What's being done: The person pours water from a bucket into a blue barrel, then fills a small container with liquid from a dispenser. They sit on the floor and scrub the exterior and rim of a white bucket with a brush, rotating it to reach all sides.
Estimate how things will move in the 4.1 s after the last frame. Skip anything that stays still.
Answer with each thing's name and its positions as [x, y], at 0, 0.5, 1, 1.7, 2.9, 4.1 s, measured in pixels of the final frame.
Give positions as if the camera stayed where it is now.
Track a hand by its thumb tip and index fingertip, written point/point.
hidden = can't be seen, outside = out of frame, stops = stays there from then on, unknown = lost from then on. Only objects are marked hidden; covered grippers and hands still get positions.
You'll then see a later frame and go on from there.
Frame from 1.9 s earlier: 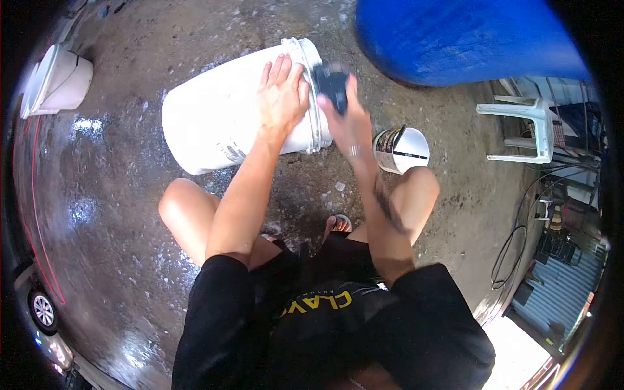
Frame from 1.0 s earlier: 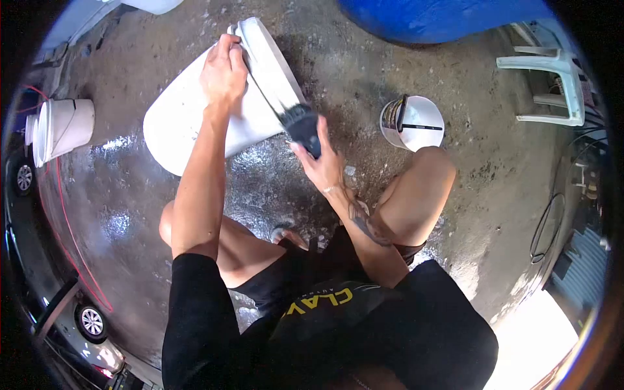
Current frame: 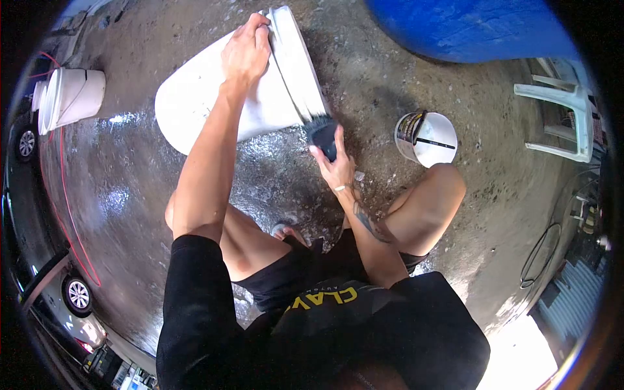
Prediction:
large white bucket with wire handle: [242, 86] [239, 91] [243, 92] [243, 93] [235, 91] [270, 87]
wide black scrub brush: [325, 139] [325, 149] [327, 148] [327, 146] [338, 100] [422, 127]
left hand: [261, 26]/[262, 23] [265, 35]/[269, 27] [268, 39]/[270, 34] [266, 39]/[269, 32] [261, 29]/[263, 25] [299, 90]/[282, 22]
right hand: [311, 148]/[340, 122] [319, 146]/[333, 141] [325, 139]/[326, 156] [322, 146]/[326, 140] [309, 110]/[318, 106] [433, 133]/[430, 129]

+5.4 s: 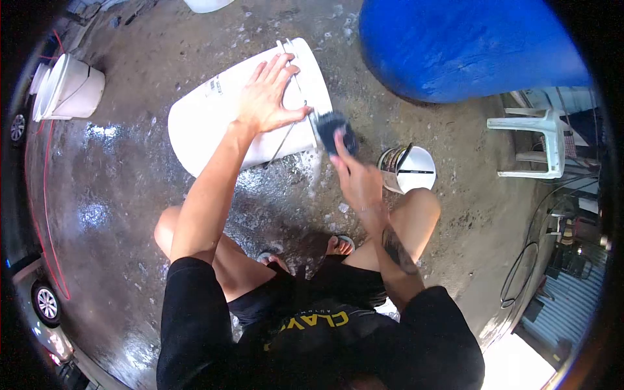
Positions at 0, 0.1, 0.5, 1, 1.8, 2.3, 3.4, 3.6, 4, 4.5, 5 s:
large white bucket with wire handle: [250, 107] [249, 106] [249, 104] [254, 101] [263, 103] [268, 105] [271, 100] [262, 100] [163, 204] [193, 172] [228, 123]
wide black scrub brush: [338, 138] [336, 124] [338, 136] [336, 146] [333, 149] [335, 162] [332, 140] [345, 138] [371, 153] [397, 170] [416, 184]
left hand: [302, 105]/[296, 65] [303, 103]/[296, 64] [299, 95]/[289, 59] [295, 83]/[286, 54] [297, 90]/[290, 58] [296, 90]/[290, 60] [293, 71]/[283, 47] [293, 68]/[280, 46] [205, 250]/[180, 242] [207, 230]/[198, 217] [287, 48]/[265, 31]
right hand: [331, 149]/[333, 123] [331, 140]/[334, 114] [331, 153]/[336, 128] [330, 159]/[336, 137] [334, 151]/[336, 138] [334, 165]/[339, 153] [327, 150]/[350, 130] [344, 150]/[364, 128] [418, 175]/[419, 161] [412, 179]/[415, 169] [395, 181]/[398, 172]

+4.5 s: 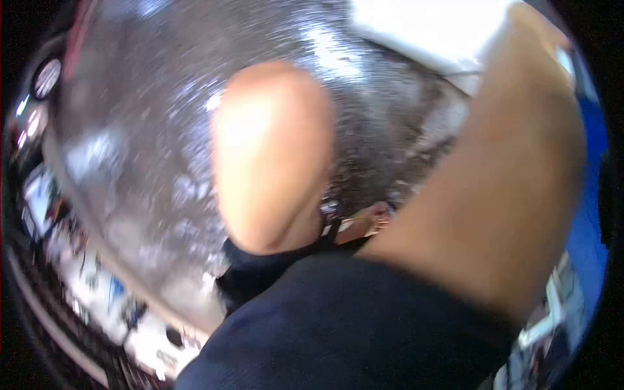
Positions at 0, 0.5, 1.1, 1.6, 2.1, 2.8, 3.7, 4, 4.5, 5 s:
large white bucket with wire handle: [439, 31] [443, 23] [486, 31] [491, 38] [497, 56] [491, 66] [488, 78] [495, 89] [548, 173] [542, 174]
wide black scrub brush: [530, 253] [505, 237] [581, 200] [572, 157] [568, 201] [552, 243] [514, 302] [524, 303] [530, 310] [509, 331]
right hand: [482, 239]/[490, 232] [470, 223]/[477, 218] [535, 180]/[560, 165] [561, 143]/[577, 141] [542, 160]/[564, 151] [527, 174]/[539, 162] [488, 272]/[497, 267] [491, 245]/[492, 242] [483, 213]/[487, 212] [490, 205]/[491, 204]

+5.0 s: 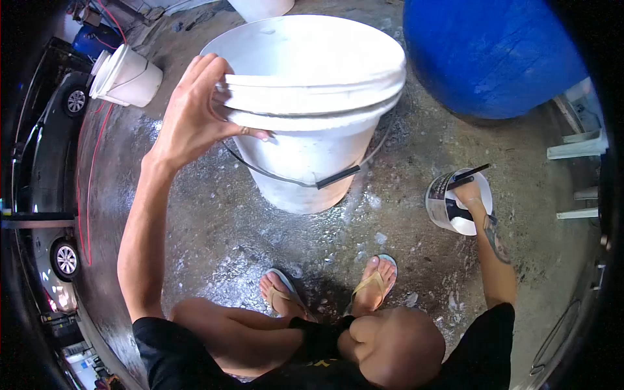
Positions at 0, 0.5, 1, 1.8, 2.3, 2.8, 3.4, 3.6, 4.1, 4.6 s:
large white bucket with wire handle: [304, 117] [299, 119] [297, 119] [309, 96] [317, 94] [320, 101] [311, 111] [309, 114] [328, 107] [332, 97]
thin black detailing brush with blue collar: hidden [513, 192] [408, 124] [415, 37] [415, 45] [416, 73] [409, 61] [384, 67] [416, 56] [442, 16]
left hand: [259, 133]/[232, 81] [258, 114]/[226, 63] [260, 123]/[217, 78] [300, 41]/outside [325, 32]/outside [327, 44]/outside [303, 67]/outside [302, 82]/[345, 2] [293, 64]/[298, 3] [299, 65]/[277, 26]
right hand: [452, 181]/[455, 180] [495, 167]/[496, 161] [343, 100]/[349, 75] [379, 25]/[380, 19] [380, 28]/[374, 19] [369, 45]/[364, 38] [345, 49]/[341, 38] [325, 58]/[316, 48] [357, 39]/[356, 29] [389, 4]/[394, 4]

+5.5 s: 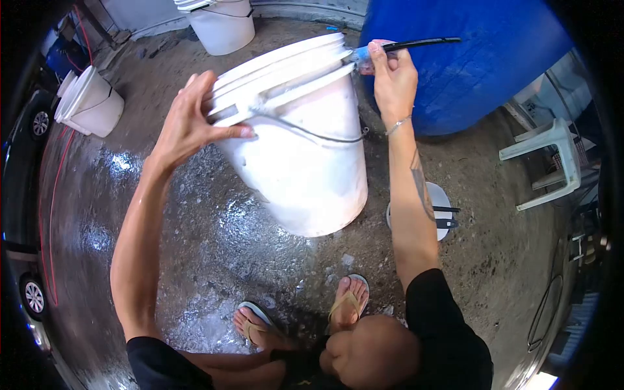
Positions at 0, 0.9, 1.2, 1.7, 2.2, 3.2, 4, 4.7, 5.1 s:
large white bucket with wire handle: [297, 136] [251, 159] [245, 160] [234, 165] [236, 168] [237, 166] [216, 161] stops
thin black detailing brush with blue collar: [400, 46] [276, 128] [309, 123] [339, 97] [342, 100] [335, 131] [276, 120] [278, 85] [306, 90]
left hand: [251, 139]/[223, 97] [247, 112]/[218, 65] [228, 124]/[199, 78] [204, 135]/[168, 109] [207, 139]/[173, 111] [219, 144]/[183, 110] [229, 67]/[206, 78] [244, 59]/[222, 67] [245, 51]/[225, 61]
right hand: [372, 43]/[372, 45] [238, 112]/[237, 94] [281, 104]/[280, 95] [303, 91]/[304, 87] [283, 114]/[292, 104] [275, 124]/[286, 112] [263, 104]/[259, 97] [280, 89]/[275, 78] [282, 85]/[277, 81]

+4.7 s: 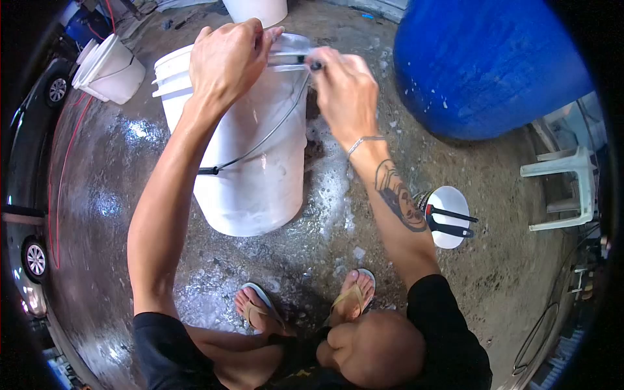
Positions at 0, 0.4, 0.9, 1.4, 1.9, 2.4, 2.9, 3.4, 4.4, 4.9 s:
large white bucket with wire handle: [242, 136] [240, 134] [249, 130] [232, 137] [202, 144] [196, 144] [184, 159] [189, 160] [204, 176] [206, 171]
thin black detailing brush with blue collar: [314, 64] [346, 73] [359, 51] [445, 105] [436, 213] [443, 220] [447, 197] [376, 126] [258, 165] [295, 149]
left hand: [280, 32]/[255, 38] [281, 25]/[258, 33] [304, 32]/[281, 34] [249, 40]/[235, 42] [164, 71]/[157, 76] [159, 66]/[165, 66] [150, 83]/[155, 72] [196, 91]/[176, 103] [253, 86]/[244, 82] [232, 95]/[217, 83]
right hand: [316, 69]/[312, 56] [320, 64]/[315, 60] [315, 61]/[323, 53] [407, 95]/[411, 96] [428, 215]/[430, 211] [428, 216]/[427, 207] [436, 202]/[441, 201] [364, 115]/[353, 107] [217, 180]/[213, 161] [243, 158]/[245, 140]

